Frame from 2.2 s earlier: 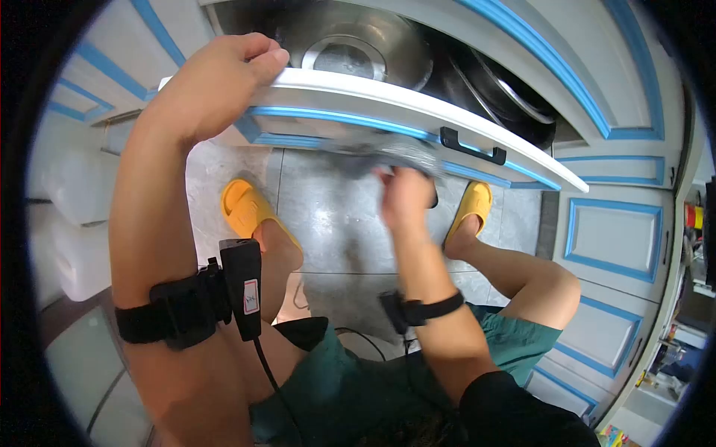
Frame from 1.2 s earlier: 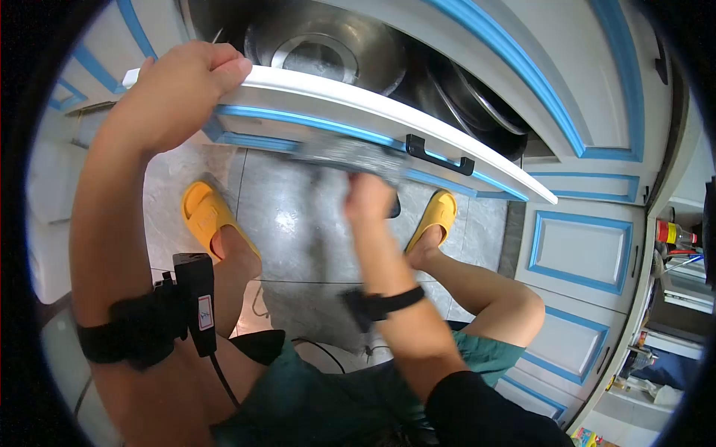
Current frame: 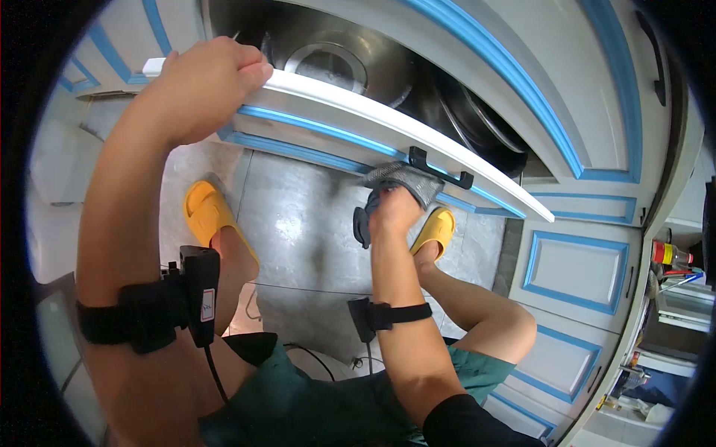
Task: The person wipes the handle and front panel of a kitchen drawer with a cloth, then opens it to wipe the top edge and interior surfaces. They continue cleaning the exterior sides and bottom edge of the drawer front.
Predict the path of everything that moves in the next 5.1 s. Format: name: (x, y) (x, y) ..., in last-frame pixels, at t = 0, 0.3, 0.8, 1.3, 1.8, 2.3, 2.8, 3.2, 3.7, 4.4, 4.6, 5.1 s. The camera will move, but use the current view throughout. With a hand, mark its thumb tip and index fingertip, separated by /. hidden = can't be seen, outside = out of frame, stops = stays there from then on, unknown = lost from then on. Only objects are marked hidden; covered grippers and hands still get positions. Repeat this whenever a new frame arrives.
gray cleaning cloth: (401, 179) (362, 167) (272, 151) (257, 144) (280, 155) (326, 160) (348, 173) (260, 132) (245, 141) (460, 211) (414, 192) (445, 207)
white drawer with blue trim and black handle: (401, 146) (396, 148) (373, 138) (384, 140) (393, 142) (404, 147) (411, 145) (409, 144) (420, 155) (413, 164) (405, 160) (406, 160)
left hand: (254, 72)/(240, 79) (261, 68)/(248, 73) (258, 67)/(249, 74) (263, 75)/(256, 75) (262, 79)/(248, 76) (271, 82)/(253, 74) (286, 65)/(260, 77) (288, 70)/(266, 81) (284, 71)/(272, 74) (283, 82)/(262, 84) (281, 77)/(262, 76) (283, 78)/(256, 68)
right hand: (400, 170)/(401, 164) (372, 162)/(378, 156) (266, 153)/(277, 142) (276, 140)/(271, 138) (305, 148)/(297, 141) (339, 156)/(337, 145) (353, 160)/(355, 153) (233, 130)/(228, 131) (274, 141)/(270, 131) (473, 207)/(476, 197) (412, 188)/(415, 183) (450, 203)/(449, 194)

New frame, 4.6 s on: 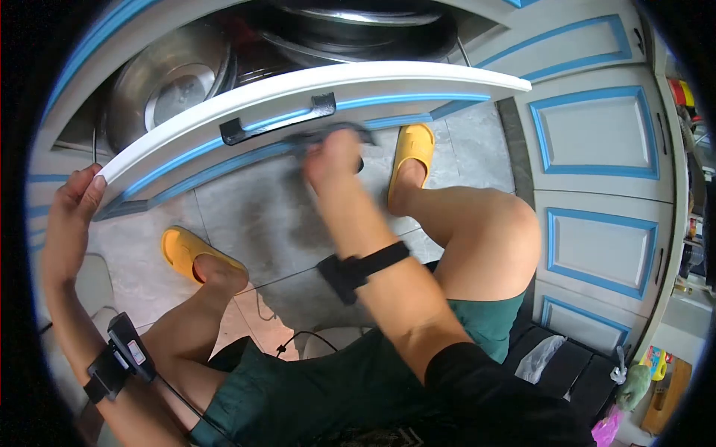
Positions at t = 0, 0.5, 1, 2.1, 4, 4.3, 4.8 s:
gray cleaning cloth: (330, 133) (379, 127) (293, 147) (341, 124) (379, 111) (278, 140) (349, 119)
white drawer with blue trim and black handle: (271, 118) (271, 119) (273, 118) (239, 118) (240, 112) (238, 110) (270, 114)
left hand: (99, 178)/(101, 178) (102, 176)/(99, 174) (98, 173)/(91, 165) (77, 189)/(72, 174) (84, 185)/(70, 165) (89, 179)/(74, 166) (103, 172)/(97, 170)
right hand: (326, 130)/(326, 123) (383, 119)/(377, 111) (315, 137)/(309, 137) (356, 117)/(352, 110) (393, 106)/(380, 95) (288, 134)/(275, 128) (363, 105)/(354, 94)

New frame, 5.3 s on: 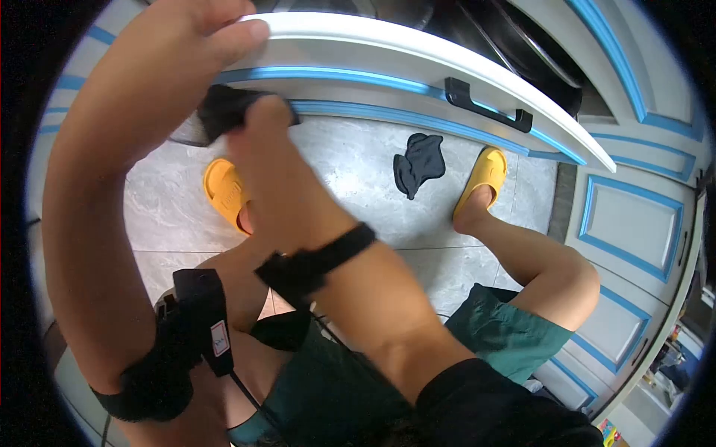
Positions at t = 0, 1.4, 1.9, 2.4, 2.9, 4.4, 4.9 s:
gray cleaning cloth: (235, 110) (397, 121) (307, 122) (296, 115) (493, 147) (195, 141) (192, 131)
white drawer with blue trim and black handle: (436, 86) (397, 81) (437, 84) (450, 91) (470, 106) (308, 84) (300, 80)
left hand: (247, 35)/(233, 27) (259, 39)/(236, 39) (265, 28)/(238, 36) (248, 33)/(229, 33) (269, 38)/(249, 27) (385, 91)/(368, 51) (362, 109)/(353, 44)
right hand: (275, 97)/(260, 84) (411, 105)/(399, 87) (330, 114)/(325, 106) (315, 107)/(313, 99) (502, 145)/(506, 138) (216, 122)/(208, 126) (205, 122)/(201, 126)

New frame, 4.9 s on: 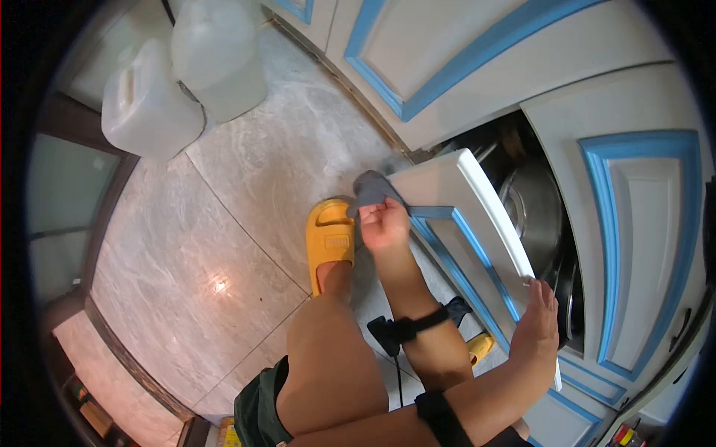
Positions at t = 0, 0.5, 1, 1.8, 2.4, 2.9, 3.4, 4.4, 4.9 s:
gray cleaning cloth: (374, 189) (371, 183) (381, 187) (426, 205) (386, 216) (372, 207) (426, 255) (457, 282) (381, 210)
white drawer with blue trim and black handle: (506, 293) (507, 291) (509, 292) (515, 295) (513, 292) (515, 295) (515, 291) (513, 290) (552, 332)
left hand: (522, 335)/(536, 307) (521, 327)/(539, 298) (523, 329)/(536, 303) (540, 322)/(543, 296) (539, 326)/(540, 302) (538, 326)/(542, 299) (536, 323)/(542, 299) (532, 326)/(541, 300) (530, 342)/(554, 314)
right hand: (388, 194)/(386, 197) (394, 188)/(388, 182) (404, 198)/(403, 201) (470, 218)/(459, 186) (388, 232)/(387, 229) (400, 221)/(402, 220) (432, 254)/(436, 248) (454, 283)/(459, 282) (409, 221)/(410, 219)

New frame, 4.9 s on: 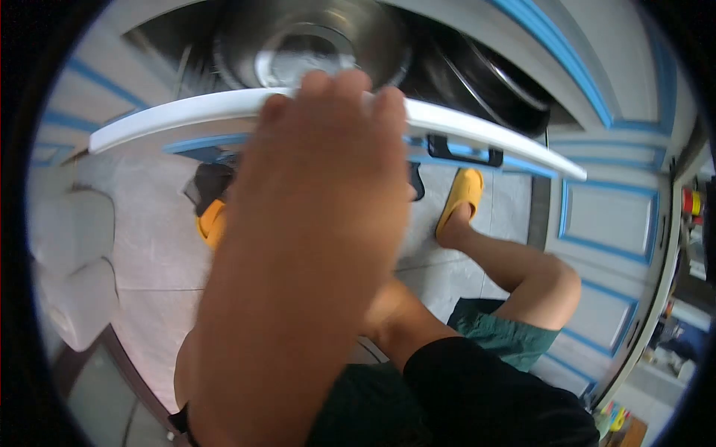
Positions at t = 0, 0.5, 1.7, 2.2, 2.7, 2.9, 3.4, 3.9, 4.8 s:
gray cleaning cloth: (210, 184) (436, 170) (390, 162) (426, 159) (473, 162) (421, 152) (464, 156) (490, 157) (488, 156)
white drawer with blue trim and black handle: (420, 140) (463, 162) (433, 155) (443, 171) (432, 135) (400, 116) (394, 107) (405, 95) (408, 92)
left hand: (389, 189)/(389, 111) (358, 163)/(397, 97) (379, 153)/(388, 87) (427, 185)/(421, 111) (385, 162)/(385, 89) (335, 142)/(341, 66) (350, 145)/(363, 59) (364, 147)/(366, 58) (374, 146)/(370, 57)
right hand: (240, 163)/(244, 159) (429, 168)/(432, 170) (386, 162)/(392, 164) (421, 156)/(427, 158) (466, 157)/(469, 158) (420, 155)/(424, 151) (465, 158)/(466, 155) (497, 158)/(498, 155) (495, 158)/(495, 154)

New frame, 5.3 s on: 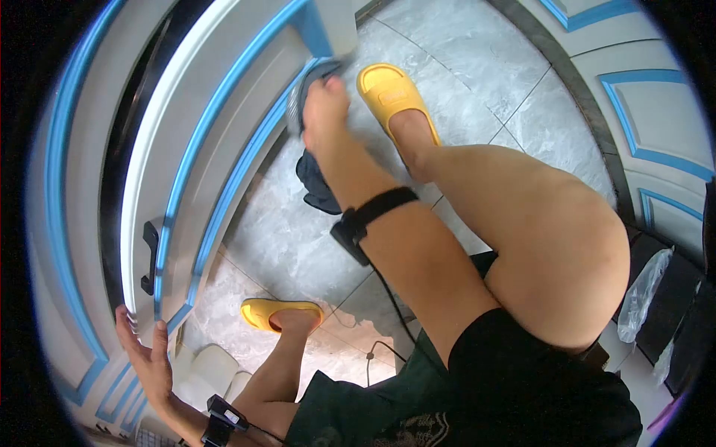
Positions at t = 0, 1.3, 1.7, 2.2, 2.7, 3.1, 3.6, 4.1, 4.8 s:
gray cleaning cloth: (308, 78) (332, 76) (305, 82) (264, 184) (388, 39) (330, 27) outside outside outside
white drawer with blue trim and black handle: (163, 221) (172, 235) (178, 234) (179, 233) (188, 236) (186, 239) (186, 234) (193, 234) (195, 225)
left hand: (155, 325)/(122, 307) (168, 322)/(137, 304) (170, 325)/(137, 311) (167, 319)/(133, 308) (174, 325)/(140, 310) (173, 324)/(141, 308) (173, 320)/(145, 303) stops
right hand: (310, 80)/(308, 79) (330, 79)/(334, 81) (295, 92)/(302, 85) (262, 172)/(270, 170) (372, 36)/(364, 34) (248, 66)/(267, 61) outside/(299, 11) (313, 35)/(312, 53) outside

